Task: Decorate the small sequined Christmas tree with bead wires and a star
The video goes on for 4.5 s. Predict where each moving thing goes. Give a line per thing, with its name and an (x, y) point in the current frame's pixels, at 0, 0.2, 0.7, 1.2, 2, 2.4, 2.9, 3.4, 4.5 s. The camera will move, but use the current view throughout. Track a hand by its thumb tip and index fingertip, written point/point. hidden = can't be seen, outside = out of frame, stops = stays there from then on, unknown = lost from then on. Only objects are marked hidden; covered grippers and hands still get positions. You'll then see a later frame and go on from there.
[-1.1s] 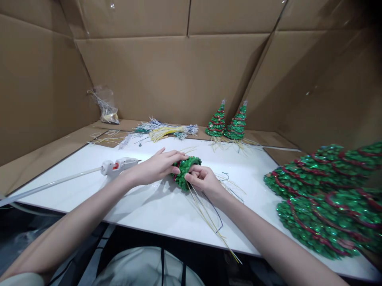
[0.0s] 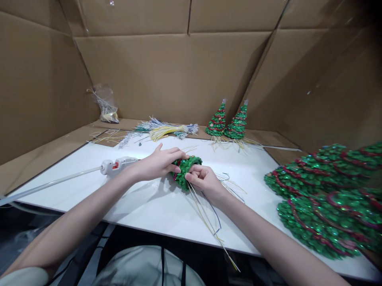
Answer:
left hand: (179, 166)/(189, 161) (179, 166)/(187, 162) (178, 165)/(185, 163) (178, 164)/(183, 165) (179, 168)/(189, 161) (178, 167)/(187, 163) (175, 166)/(183, 167) stops
right hand: (185, 175)/(188, 179) (184, 175)/(190, 180) (186, 176)/(194, 181) (185, 179)/(196, 182) (185, 176)/(188, 179) (185, 175)/(189, 179) (186, 176)/(195, 181) stops

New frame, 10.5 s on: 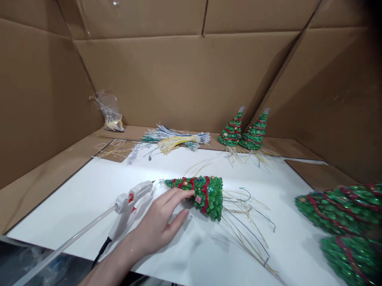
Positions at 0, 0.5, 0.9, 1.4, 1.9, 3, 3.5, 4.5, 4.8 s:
small green sequined Christmas tree: (201, 194) (200, 195) (201, 201) (206, 205) (212, 210) (207, 209) (220, 222) stops
yellow bead wire: hidden hidden hidden hidden hidden (197, 160) (230, 164) (223, 196) (220, 195)
left hand: (187, 212)/(196, 195) (186, 212)/(195, 196) (189, 218)/(199, 202) (194, 213)/(205, 198) (202, 206)/(212, 194) (194, 208)/(204, 197) (216, 194)/(226, 174) (220, 203)/(211, 213) (218, 203)/(209, 214)

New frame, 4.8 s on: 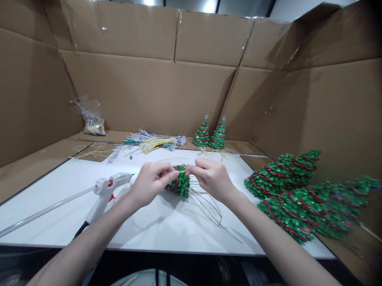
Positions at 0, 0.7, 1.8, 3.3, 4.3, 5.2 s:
yellow bead wire: (183, 171) (185, 175) (169, 162) (144, 214) (145, 209) (144, 212)
left hand: (180, 172)/(175, 184) (180, 175)/(176, 185) (166, 158)/(167, 162) (174, 180)/(181, 180) (174, 176)/(180, 175) (176, 176)/(182, 177)
right hand: (192, 168)/(189, 175) (193, 172)/(194, 181) (188, 202)/(182, 172) (187, 192)/(183, 169) (199, 170)/(194, 169) (192, 176)/(203, 188)

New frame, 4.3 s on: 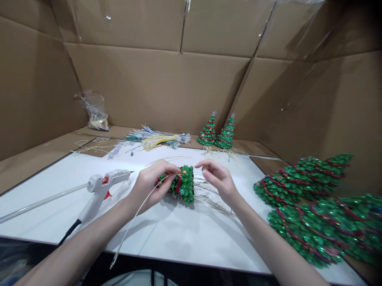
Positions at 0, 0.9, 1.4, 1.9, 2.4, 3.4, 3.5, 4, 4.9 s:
left hand: (173, 176)/(180, 175) (176, 177)/(182, 178) (177, 177)/(184, 177) (177, 177)/(185, 178) (178, 176)/(184, 177) (178, 179)/(183, 174) (179, 179)/(183, 174) (181, 181)/(184, 172) (183, 183)/(183, 186)
right hand: (202, 171)/(196, 169) (194, 177)/(206, 191) (190, 180)/(196, 190) (188, 182)/(198, 191) (187, 189)/(199, 195) (186, 191)/(200, 195) (187, 191)/(200, 195) (186, 193)/(194, 197) (187, 193)/(195, 195)

